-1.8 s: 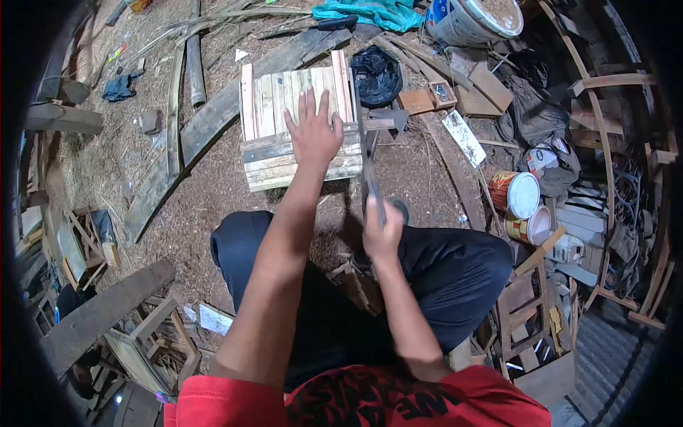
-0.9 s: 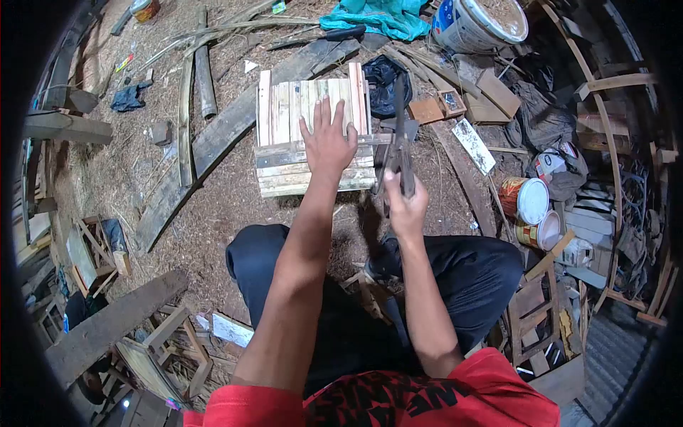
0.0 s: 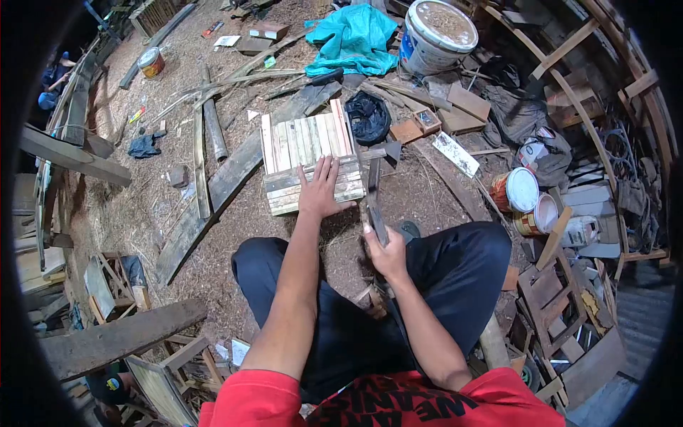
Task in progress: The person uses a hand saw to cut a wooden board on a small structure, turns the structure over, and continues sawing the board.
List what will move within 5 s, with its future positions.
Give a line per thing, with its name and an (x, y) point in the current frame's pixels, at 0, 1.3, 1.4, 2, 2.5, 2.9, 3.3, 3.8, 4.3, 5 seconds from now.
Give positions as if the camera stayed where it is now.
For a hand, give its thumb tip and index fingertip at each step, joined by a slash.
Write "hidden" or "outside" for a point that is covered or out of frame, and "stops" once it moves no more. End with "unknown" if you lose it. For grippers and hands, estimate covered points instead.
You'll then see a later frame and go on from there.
hand saw: (372, 205) (361, 175) (359, 167) (371, 203) (366, 170) (372, 159) (392, 178) (388, 191) (373, 191) (364, 191)
small slatted wooden structure: (312, 160) (309, 157) (308, 157) (308, 157) (311, 157) (311, 156) (312, 156) (302, 175) (286, 186) (295, 168)
left hand: (353, 205)/(335, 158) (349, 202)/(335, 156) (350, 202)/(335, 155) (350, 203)/(335, 159) (350, 201)/(335, 156) (348, 200)/(335, 157) (350, 201)/(333, 154) (349, 216)/(321, 172) (331, 228)/(296, 186) (335, 180)/(307, 160)
right hand: (367, 227)/(374, 242) (364, 204)/(368, 215) (359, 189)/(363, 201) (372, 231)/(374, 242) (369, 201)/(371, 207) (376, 182)/(376, 197) (381, 198)/(383, 204) (373, 202)/(375, 201) (355, 203)/(359, 195) (364, 222)/(363, 229)

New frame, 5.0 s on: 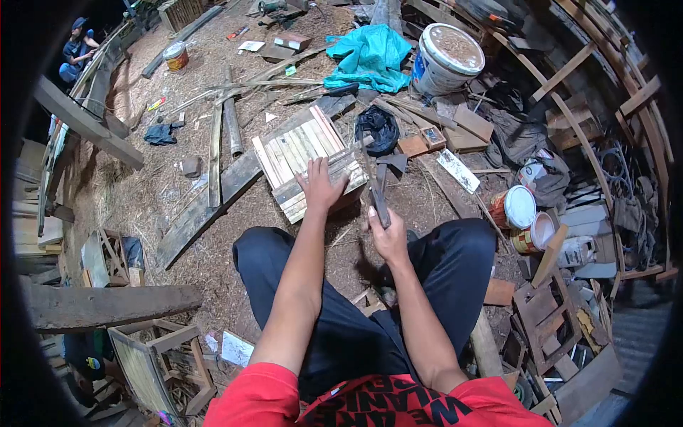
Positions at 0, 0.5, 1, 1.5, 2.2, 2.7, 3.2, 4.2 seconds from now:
hand saw: (372, 184) (366, 177) (358, 154) (356, 151) (351, 146) (355, 154) (387, 126) (370, 122)
left hand: (345, 177)/(321, 158) (328, 157)/(304, 149) stops
right hand: (370, 210)/(368, 219) (375, 200)/(384, 217) (365, 171)/(372, 184) (366, 168)/(374, 183) (358, 164)/(364, 176) (358, 177)/(363, 190) (375, 138)/(382, 142) (366, 134)/(371, 139)

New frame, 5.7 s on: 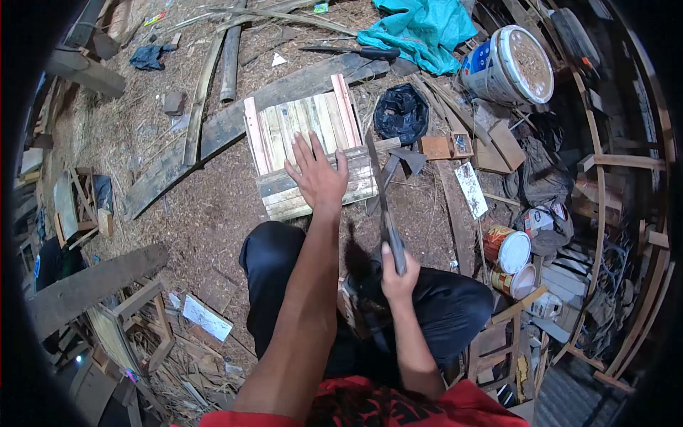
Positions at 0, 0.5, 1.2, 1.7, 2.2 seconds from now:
hand saw: (385, 211) (373, 170) (425, 123) (393, 102) (396, 100)
right hand: (385, 245)/(386, 261) (374, 208)/(374, 218) (395, 150)/(405, 153) (372, 142)/(383, 142) (370, 137)/(380, 138)

